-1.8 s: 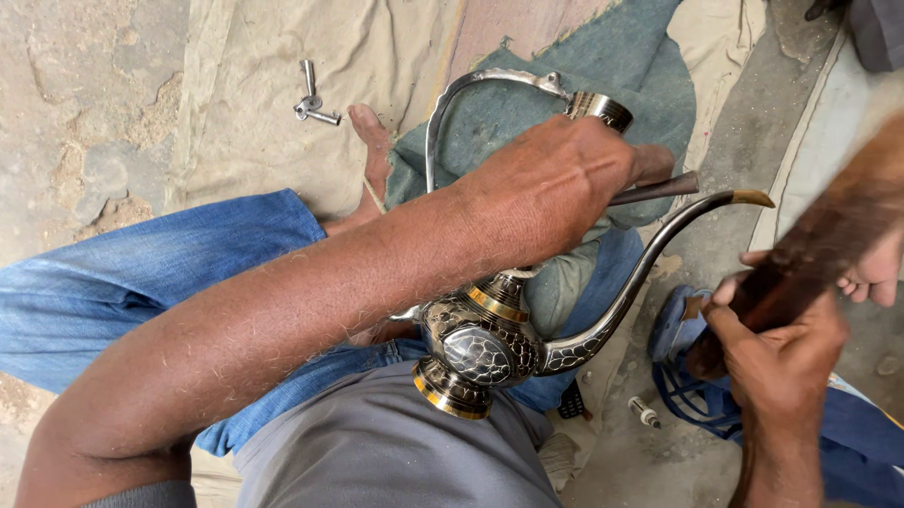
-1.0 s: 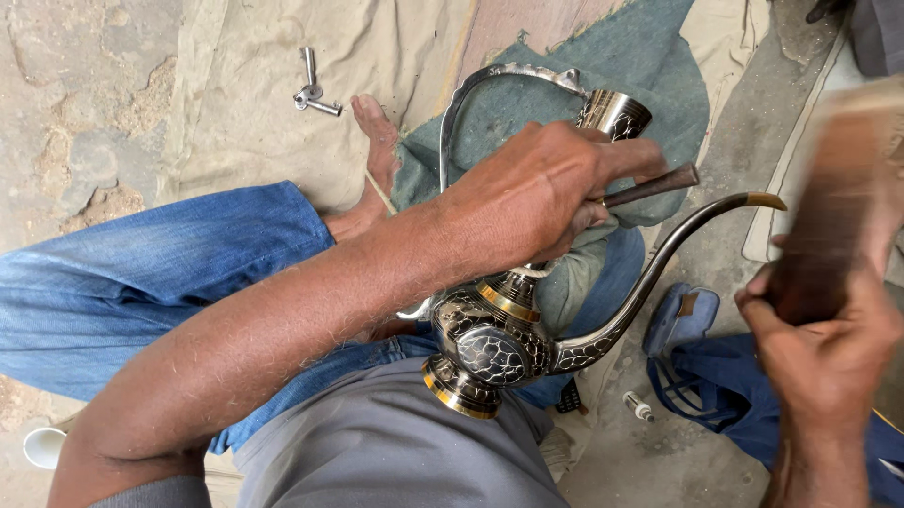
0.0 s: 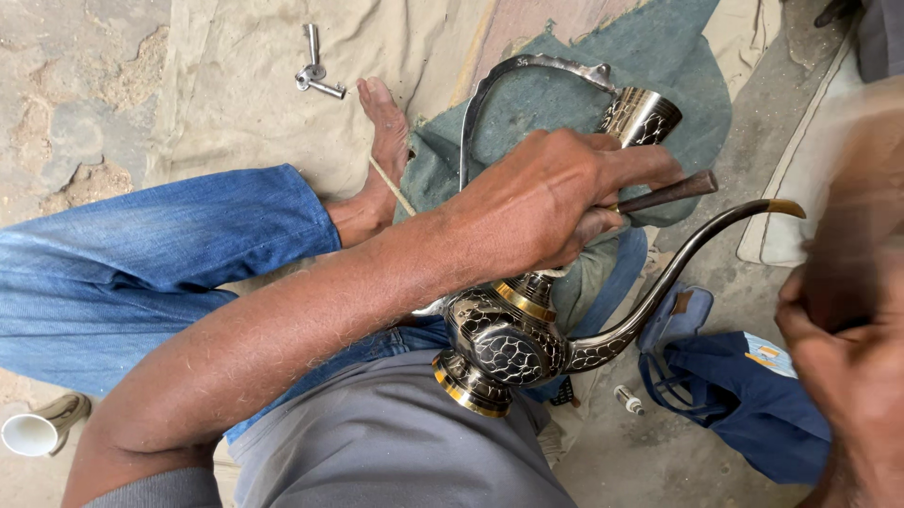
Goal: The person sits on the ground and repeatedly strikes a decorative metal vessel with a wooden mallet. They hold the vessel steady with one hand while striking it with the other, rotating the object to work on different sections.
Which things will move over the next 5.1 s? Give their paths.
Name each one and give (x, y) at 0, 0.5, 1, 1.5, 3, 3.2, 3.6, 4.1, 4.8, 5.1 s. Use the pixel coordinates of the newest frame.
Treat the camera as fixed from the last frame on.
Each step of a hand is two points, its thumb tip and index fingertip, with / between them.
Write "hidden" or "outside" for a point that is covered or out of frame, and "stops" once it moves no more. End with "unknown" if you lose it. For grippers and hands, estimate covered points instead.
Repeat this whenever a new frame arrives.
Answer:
wooden stick mallet: (859, 226) (767, 252) (583, 403) (570, 435) (572, 401) (673, 371) (728, 404) (737, 406) (763, 408) (847, 494)
metal chisel: (658, 196) (637, 209) (437, 174) hidden (693, 244) (692, 262) (694, 277) (687, 287) (684, 279) (697, 259)
thin beige rope: (393, 188) (393, 188) (495, 253) (512, 215) (532, 59) stops
left hand: (625, 226)/(673, 168) (603, 233)/(651, 180) (447, 215)/(452, 170) (479, 211)/(490, 189) (644, 226)/(703, 238) (644, 235)/(723, 262) (654, 253)/(698, 269) (644, 244)/(683, 285) (644, 233)/(673, 266) (646, 238)/(688, 255)
right hand: (780, 294)/(806, 274) (780, 310)/(827, 289) (581, 363)/(600, 331) (538, 270)/(547, 261) (584, 346)/(589, 328) (623, 385)/(643, 354) (628, 391)/(662, 393) (644, 384)/(684, 389) (671, 391)/(703, 396) (719, 405)/(754, 414)

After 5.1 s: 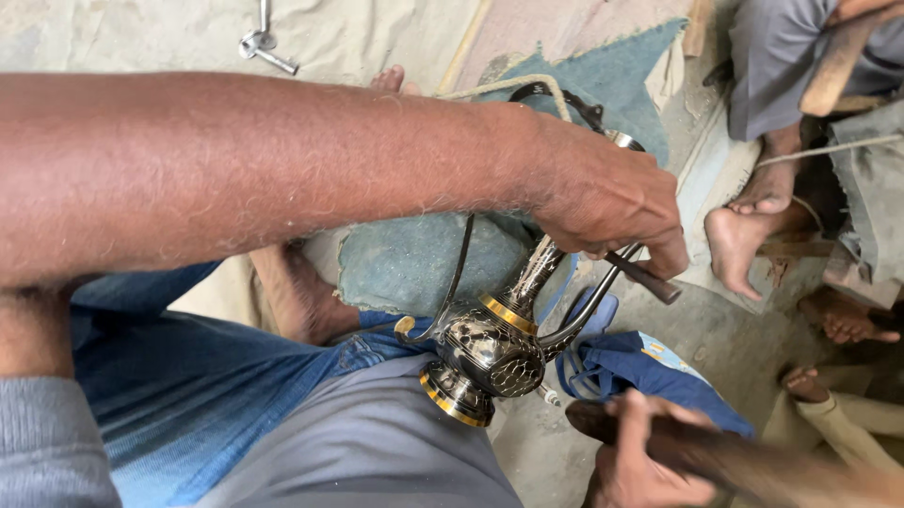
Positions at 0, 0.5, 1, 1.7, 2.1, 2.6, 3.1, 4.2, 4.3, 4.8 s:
engraved metal ewer with long spout: (514, 303) (514, 303) (514, 303) (514, 303) (514, 303) (514, 303) (499, 303) (711, 406) (736, 330) (558, 198)
wooden stick mallet: (720, 459) (678, 350) (648, 363) hidden hidden hidden hidden hidden hidden hidden
metal chisel: (638, 274) (635, 265) (755, 137) (622, 118) (613, 120) (610, 134) hidden hidden (438, 393) (520, 368)
left hand: (599, 253)/(631, 270) (592, 237)/(632, 256) (684, 166)/(795, 104) (595, 170)/(635, 112) (598, 169)/(620, 126) (578, 179)/(620, 132) (534, 172)/(570, 158) (422, 332)/(446, 318) (428, 382)/(457, 362) (517, 345)/(561, 331)
right hand: (633, 394)/(659, 400) (626, 373)/(659, 376) (580, 362)/(600, 353) (508, 331)/(532, 317) (554, 373)/(577, 362) (582, 376)/(604, 366) (576, 387)/(604, 373) (813, 438)/(866, 399) (831, 367)/(869, 325) (577, 213)/(566, 175)

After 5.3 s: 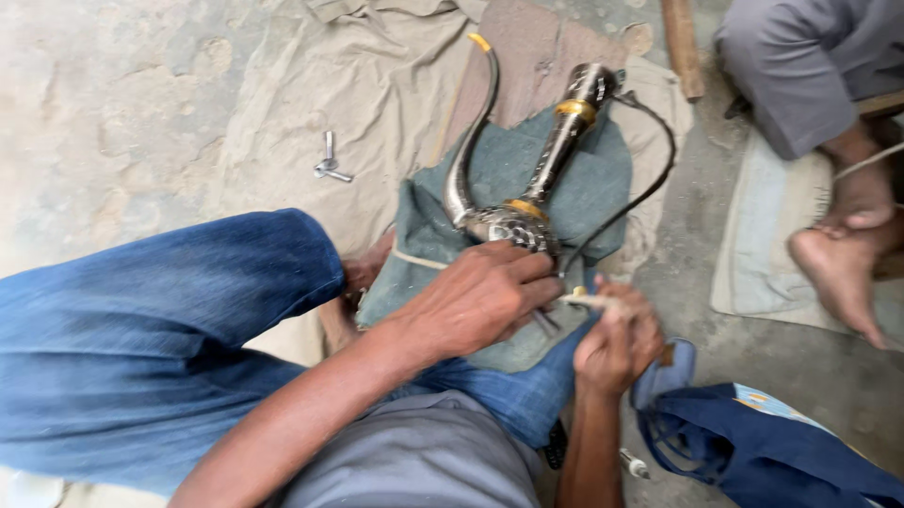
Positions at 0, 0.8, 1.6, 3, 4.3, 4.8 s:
engraved metal ewer with long spout: (531, 200) (528, 209) (497, 284) stops
wooden stick mallet: hidden hidden hidden hidden (682, 249) (665, 195)
metal chisel: (541, 320) hidden (384, 282) (524, 172) (577, 210) (564, 193)
thin beige rope: (431, 264) (509, 203) (495, 269) (521, 274) stops
left hand: (535, 316)/(553, 291) (461, 199)/(452, 183) (425, 302)/(411, 233) (522, 201)/(527, 182) (549, 199)/(594, 187) (525, 216)/(569, 175)
right hand: (603, 301)/(606, 295) (563, 279)/(561, 292) (539, 357)/(531, 361) (546, 259)/(547, 234) (617, 298)/(633, 274) (660, 268)/(673, 245)

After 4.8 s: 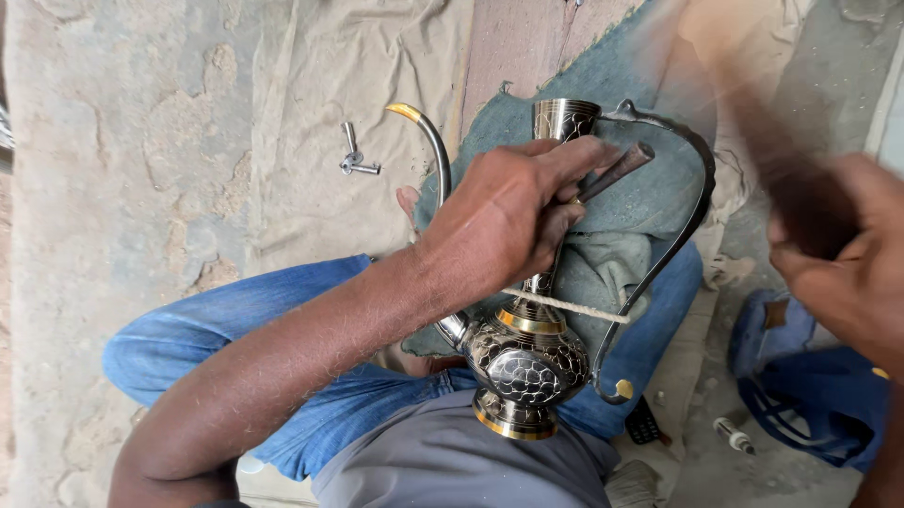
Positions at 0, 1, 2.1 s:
wooden stick mallet: (770, 134) (797, 103) (806, 281)
metal chisel: (610, 176) (590, 207) (674, 212)
left hand: (562, 211)/(615, 152) (565, 243)/(589, 179) (647, 187)/(662, 191)
right hand: (764, 237)/(785, 205) (762, 204)/(779, 171) (682, 322)/(716, 300)

